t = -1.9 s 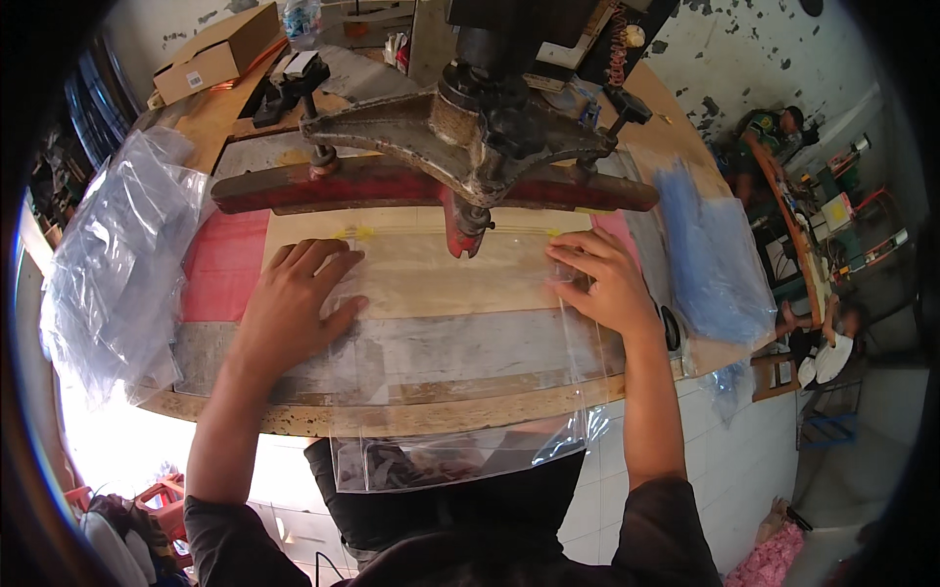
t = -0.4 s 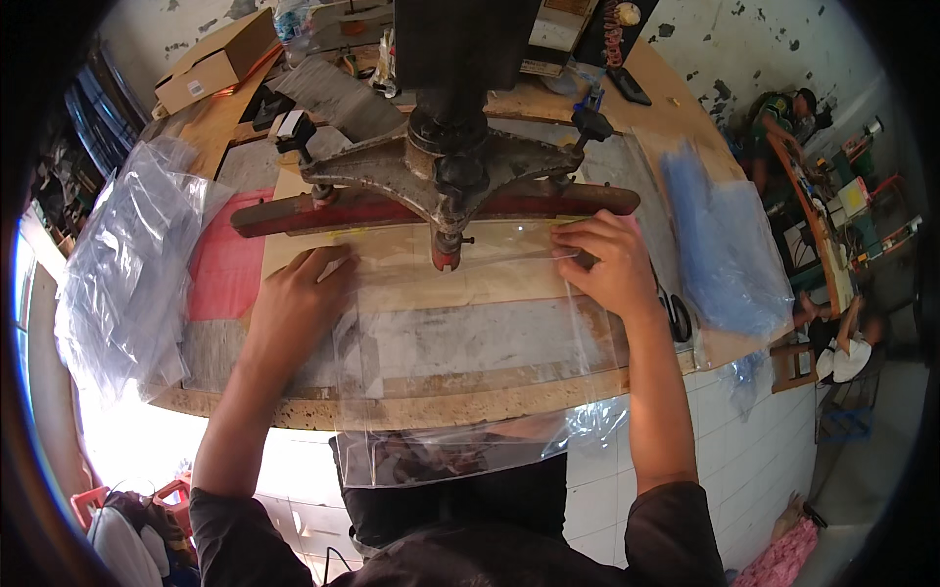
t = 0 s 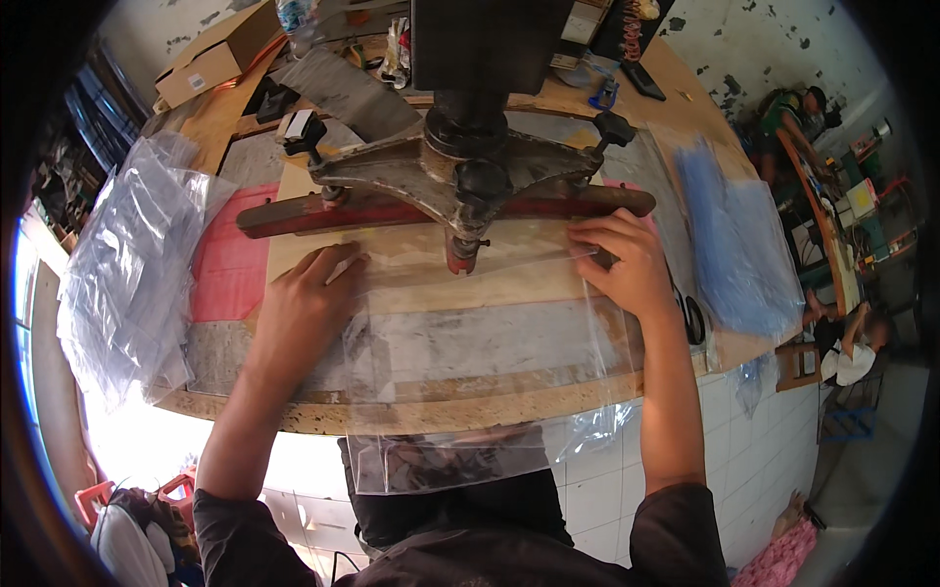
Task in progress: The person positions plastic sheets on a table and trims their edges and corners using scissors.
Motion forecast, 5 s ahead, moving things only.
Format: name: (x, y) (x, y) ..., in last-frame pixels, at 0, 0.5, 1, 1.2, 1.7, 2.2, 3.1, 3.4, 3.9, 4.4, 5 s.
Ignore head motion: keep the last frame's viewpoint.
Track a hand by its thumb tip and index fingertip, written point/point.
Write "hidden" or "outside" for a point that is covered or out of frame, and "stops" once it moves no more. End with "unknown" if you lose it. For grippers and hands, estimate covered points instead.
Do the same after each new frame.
clear plastic sleeve: (477, 357) (477, 357) (473, 359) (473, 360) (476, 359) (473, 355) (475, 352) (475, 345) (487, 349) (503, 361) (492, 365)
left hand: (346, 292)/(364, 266) (353, 292)/(364, 265) (350, 294)/(360, 261) (350, 293)/(360, 261) (355, 288)/(364, 262) (347, 292)/(363, 262) (344, 292)/(360, 261) (343, 292)/(356, 257) (357, 353)/(350, 315) (346, 350)/(347, 324) (345, 359)/(347, 339)
right hand: (583, 261)/(579, 235) (587, 256)/(584, 236) (588, 255)/(582, 234) (589, 255)/(581, 234) (589, 255)/(587, 235) (585, 257)/(580, 234) (582, 257)/(581, 235) (577, 262)/(584, 243) (606, 332)/(605, 314) (632, 339)/(619, 338) (644, 351)/(626, 348)

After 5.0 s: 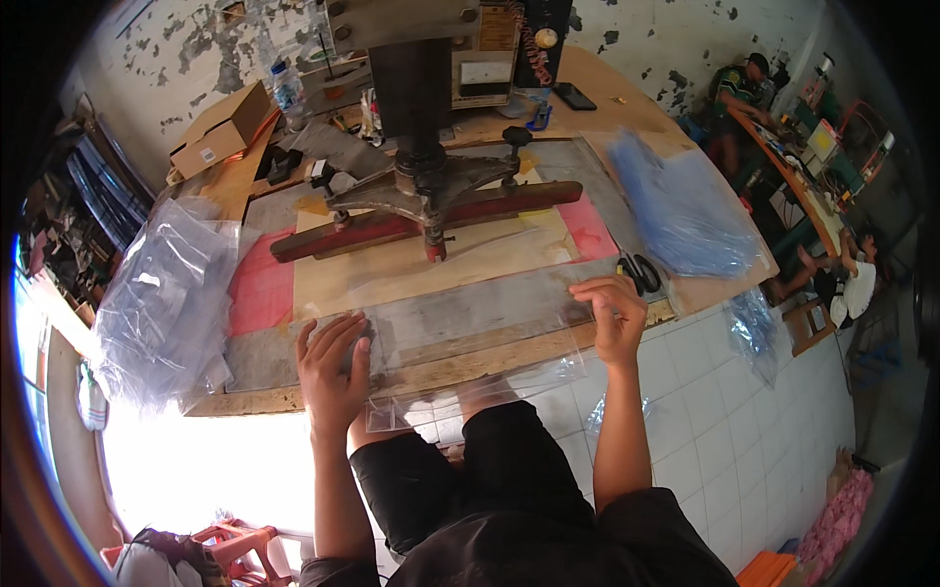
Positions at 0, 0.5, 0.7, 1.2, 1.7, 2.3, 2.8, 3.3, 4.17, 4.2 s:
clear plastic sleeve: (473, 326) (469, 325) (470, 325) (467, 322) (466, 322) (470, 321) (471, 305) (471, 303) (472, 394) (467, 400)
left hand: (361, 342)/(361, 326) (361, 341)/(362, 330) (361, 340)/(362, 331) (362, 339)/(363, 332) (361, 337)/(362, 332) (365, 335)/(363, 329) (369, 331)/(361, 318) (369, 326)/(359, 312) (338, 364)/(340, 349) (336, 370)/(337, 355)
right hand: (593, 292)/(583, 300) (595, 293)/(584, 301) (592, 293)/(585, 302) (591, 291)/(584, 300) (591, 289)/(584, 299) (581, 284)/(579, 281) (555, 246)/(562, 215) (552, 230)/(553, 220) (624, 380)/(638, 355) (625, 384)/(639, 357)

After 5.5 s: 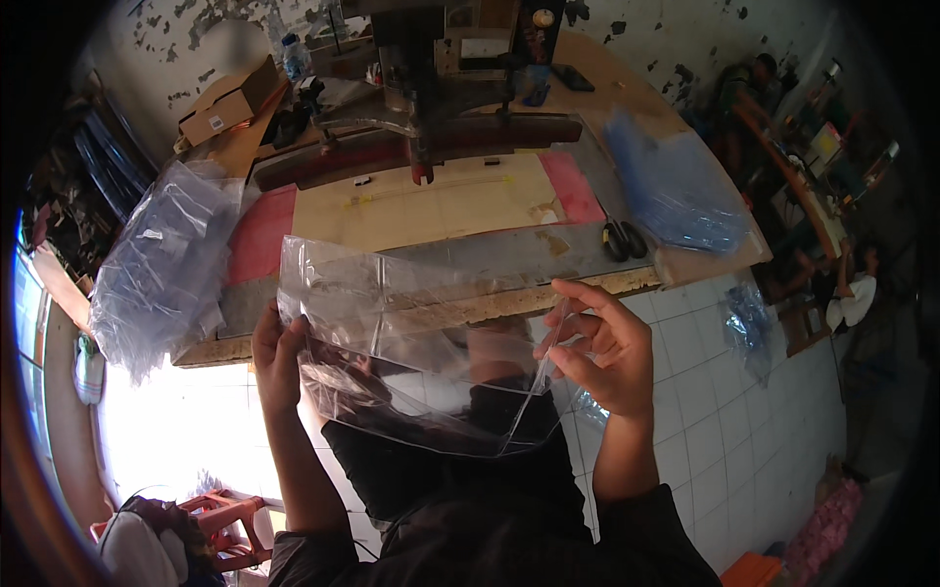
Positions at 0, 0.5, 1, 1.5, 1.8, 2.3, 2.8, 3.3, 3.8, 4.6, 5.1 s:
clear plastic sleeve: (426, 349) (421, 347) (413, 342) (356, 307) (364, 330) (364, 326) (358, 317) (360, 321) (370, 321) stops
black-handled scissors: (618, 233) (618, 233) (618, 233) (618, 233) (618, 233) (618, 233) (620, 233) (639, 262) (528, 412) (498, 391) (502, 394)
left hand: (295, 318)/(297, 300) (303, 313)/(304, 299) (287, 300)/(283, 282) (478, 524)/(471, 487) (501, 437)/(477, 377) (462, 387)/(470, 379) (452, 384)/(462, 380) (453, 383)/(464, 379) (464, 377)/(475, 375) (472, 378)/(469, 376) (477, 377)/(470, 372)
right hand: (551, 353)/(558, 284) (542, 365)/(546, 296) (537, 368)/(544, 299) (469, 356)/(480, 325) (479, 358)/(476, 353) (483, 377)/(471, 370) (630, 242)/(642, 233) (649, 283)/(657, 274) (505, 453)/(504, 426) (475, 436)/(489, 424) (481, 436)/(494, 426)

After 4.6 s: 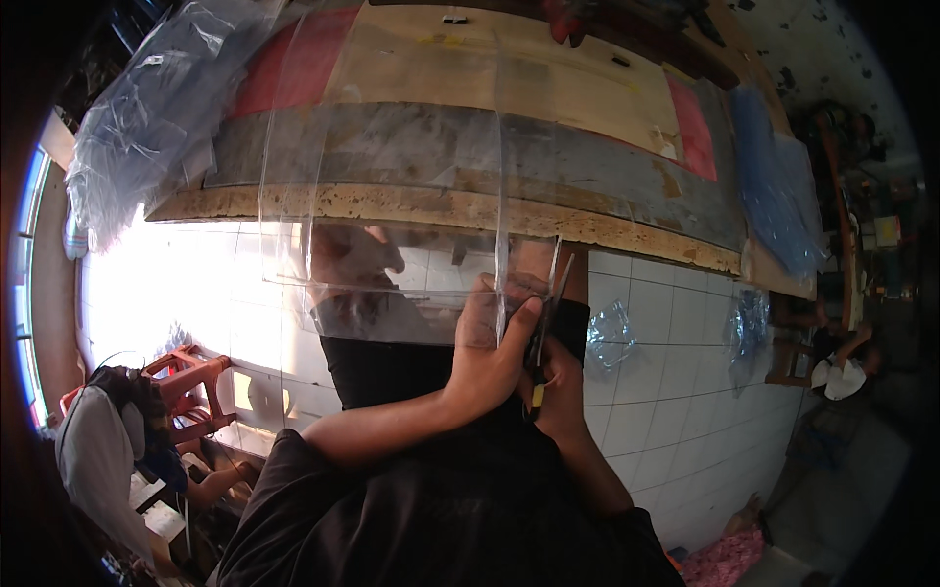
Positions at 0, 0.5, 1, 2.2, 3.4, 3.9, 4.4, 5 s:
black-handled scissors: (545, 323) (547, 327) (549, 328) (554, 327) (735, 215) (723, 188) (723, 190) (725, 195)
left hand: (531, 305)/(526, 301) (538, 306)/(529, 297) (541, 307)/(532, 297) (539, 304)/(533, 290) (408, 396)/(396, 401) (328, 479)/(320, 487) (344, 500)/(344, 511) (313, 431)/(304, 432)
right hand: (501, 368)/(520, 357) (506, 367)/(525, 360) (509, 365)/(527, 364) (514, 364)/(530, 367) (735, 219)/(746, 213) (731, 198)/(737, 195) stops

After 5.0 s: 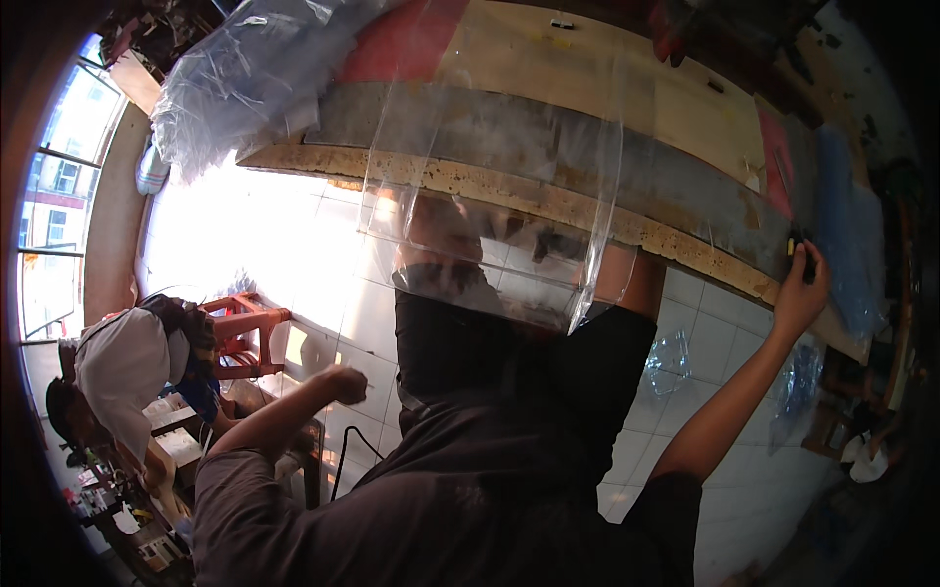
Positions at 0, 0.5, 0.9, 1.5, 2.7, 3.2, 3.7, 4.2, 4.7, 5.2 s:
clear plastic sleeve: (502, 183) (498, 171) (525, 202) (594, 266) (534, 198) (523, 199) (520, 198) (526, 205) stops
left hand: (359, 396)/(351, 395) (347, 175)/(340, 178) (408, 212)/(401, 206) (585, 380)/(575, 316) (475, 151)/(467, 145) (473, 148)/(465, 145) (468, 146)/(459, 143) (472, 150)/(463, 147) (466, 157)/(458, 153) (472, 156)/(462, 154)
right hand: (800, 241)/(804, 239) (800, 245)/(805, 242) (805, 252)/(814, 245) (678, 443)/(701, 388) (614, 447)/(618, 444) (599, 474)/(602, 469) (592, 492)/(594, 485) (592, 483)/(595, 474) (606, 446)/(610, 445) (587, 416)/(589, 411)

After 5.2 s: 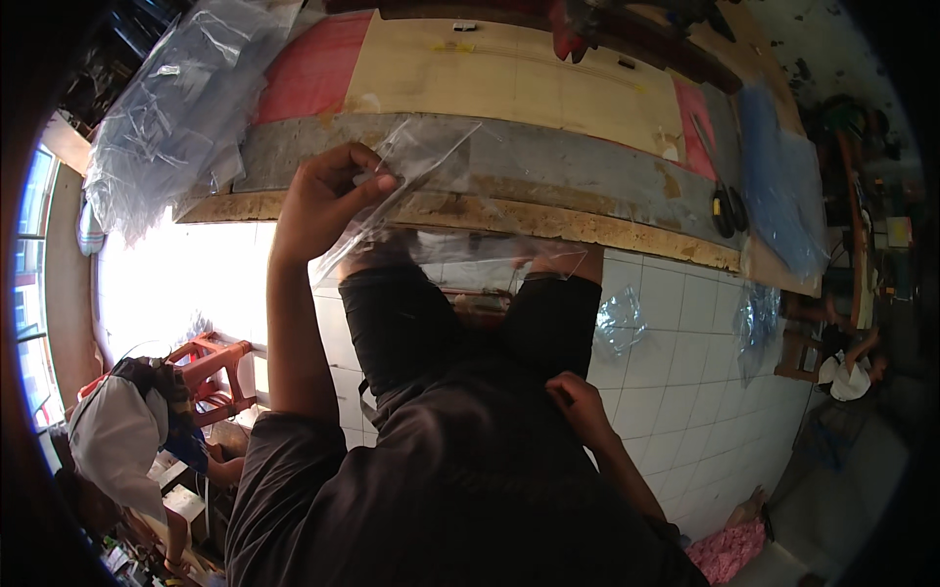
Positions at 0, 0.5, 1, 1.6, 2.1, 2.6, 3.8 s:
clear plastic sleeve: (452, 210) (456, 212) (508, 231) (521, 228) (530, 231) (473, 265) (443, 279)
left hand: (390, 181)/(382, 179) (394, 183)/(388, 179) (481, 167)/(477, 167) (488, 227)/(484, 206) (471, 222)/(467, 204) (451, 262)/(444, 241) (376, 87)/(361, 42)
right hand: (547, 392)/(547, 387) (549, 398)/(544, 393) (630, 202)/(577, 143) (620, 178)/(611, 170) (628, 213)/(622, 162) (589, 299)/(618, 285) (580, 269)/(575, 258)

